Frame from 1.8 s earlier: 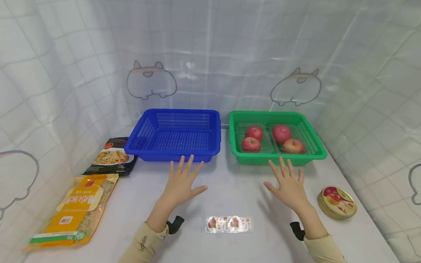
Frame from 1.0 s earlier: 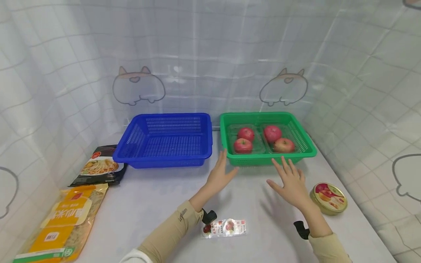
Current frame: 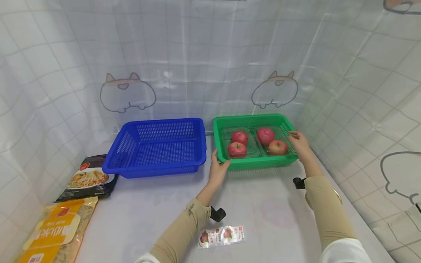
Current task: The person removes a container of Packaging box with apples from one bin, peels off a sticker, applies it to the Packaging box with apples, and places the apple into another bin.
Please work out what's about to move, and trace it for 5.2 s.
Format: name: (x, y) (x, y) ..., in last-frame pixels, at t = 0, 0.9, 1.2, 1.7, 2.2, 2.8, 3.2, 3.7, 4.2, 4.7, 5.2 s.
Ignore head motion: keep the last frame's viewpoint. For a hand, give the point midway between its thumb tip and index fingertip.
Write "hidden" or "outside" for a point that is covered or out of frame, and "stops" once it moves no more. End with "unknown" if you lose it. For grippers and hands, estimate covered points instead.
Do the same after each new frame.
clear plastic box with two apples: (272, 142) (272, 142) (269, 141) (270, 141) (268, 138) (270, 135) (270, 131) (267, 129) (258, 127) (250, 128) (250, 130)
left hand: (217, 155) (217, 156) (217, 156) (217, 156) (218, 155) (218, 156) (217, 156) (217, 154) (229, 136) stops
right hand: (285, 133) (280, 141) (276, 146) (278, 146) (276, 141) (276, 137) (281, 131) (277, 131) (267, 131) (260, 134) (258, 137)

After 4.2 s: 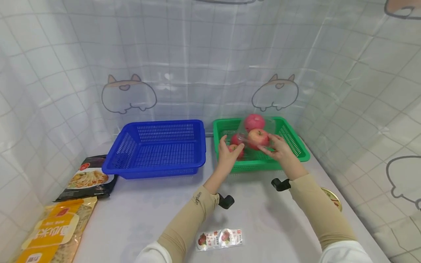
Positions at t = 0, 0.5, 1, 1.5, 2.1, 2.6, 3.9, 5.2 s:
clear plastic box with two apples: (257, 131) (249, 132) (249, 132) (248, 134) (244, 141) (242, 145) (228, 166) (215, 193)
left hand: (228, 139) (229, 136) (227, 136) (224, 135) (220, 138) (215, 143) (198, 164) (185, 191)
right hand: (267, 135) (260, 137) (257, 140) (276, 139) (266, 134) (260, 142) (248, 168) (234, 194)

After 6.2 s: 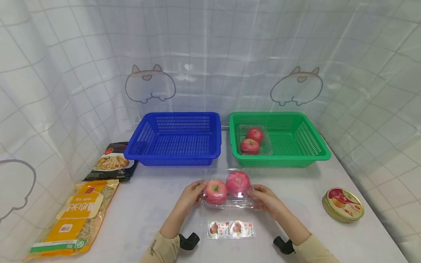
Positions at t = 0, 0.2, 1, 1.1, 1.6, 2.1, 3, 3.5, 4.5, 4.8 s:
fruit label sticker: (241, 229) (241, 229) (241, 229) (241, 229) (241, 229) (241, 229) (232, 236) (231, 238) (232, 184) (227, 183)
sticker backing sheet with label: (230, 229) (230, 229) (230, 229) (230, 229) (230, 229) (230, 232) (223, 237) (221, 238) (219, 234) (219, 234)
left hand: (199, 184) (198, 184) (189, 189) (194, 198) (217, 235) (226, 232) (217, 237) (218, 237) (209, 220) (209, 193)
right hand: (244, 191) (244, 191) (249, 193) (244, 203) (232, 234) (233, 234) (224, 239) (222, 239) (231, 181) (225, 179)

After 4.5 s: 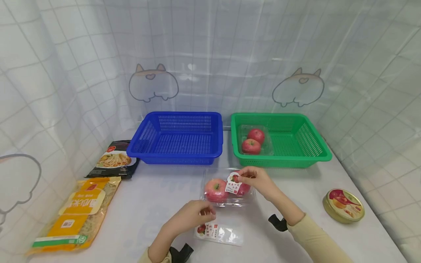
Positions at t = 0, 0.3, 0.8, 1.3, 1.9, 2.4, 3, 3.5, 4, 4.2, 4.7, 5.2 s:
clear plastic box with two apples: (228, 187) (228, 187) (228, 187) (228, 187) (228, 187) (228, 187) (228, 187) (229, 186) (233, 189) (233, 188) (227, 179) (210, 149)
fruit label sticker: (234, 183) (229, 182) (227, 183) (227, 184) (227, 184) (227, 184) (227, 183) (230, 184) (236, 184) (236, 182) (230, 172) (210, 143)
left hand: (209, 218) (210, 191) (217, 187) (220, 184) (219, 183) (212, 178) (201, 177) (202, 178) (200, 182) (200, 183) (197, 180) (183, 160)
right hand: (232, 179) (226, 178) (224, 177) (223, 177) (225, 185) (236, 177) (246, 180) (247, 177) (249, 168) (248, 164) (240, 149) (237, 147)

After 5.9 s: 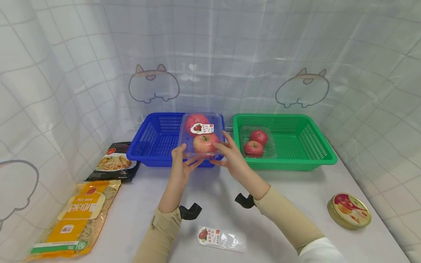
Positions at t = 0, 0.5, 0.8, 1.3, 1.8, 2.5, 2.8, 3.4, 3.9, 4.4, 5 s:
fruit label sticker: (202, 129) (198, 122) (198, 123) (198, 128) (197, 131) (200, 136) stops
left hand: (177, 147) (174, 136) (172, 134) (168, 138) (179, 135) (177, 136) (177, 137) (177, 137) (180, 133) (220, 137) (241, 145)
right hand: (213, 137) (206, 131) (205, 132) (203, 135) (203, 137) (206, 142) (205, 143) (203, 135) (239, 126) (271, 132) (272, 142)

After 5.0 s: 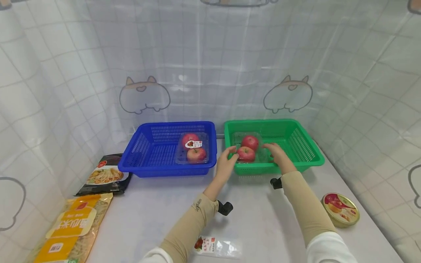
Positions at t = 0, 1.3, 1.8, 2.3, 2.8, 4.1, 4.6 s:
clear plastic box with two apples: (249, 148) (252, 145) (255, 137) (252, 136) (250, 138) (236, 153) (229, 169)
left hand: (232, 150) (228, 158) (228, 157) (229, 150) (227, 139) (207, 148) (198, 168)
right hand: (262, 146) (261, 146) (264, 140) (258, 140) (247, 142) (257, 146) (249, 163)

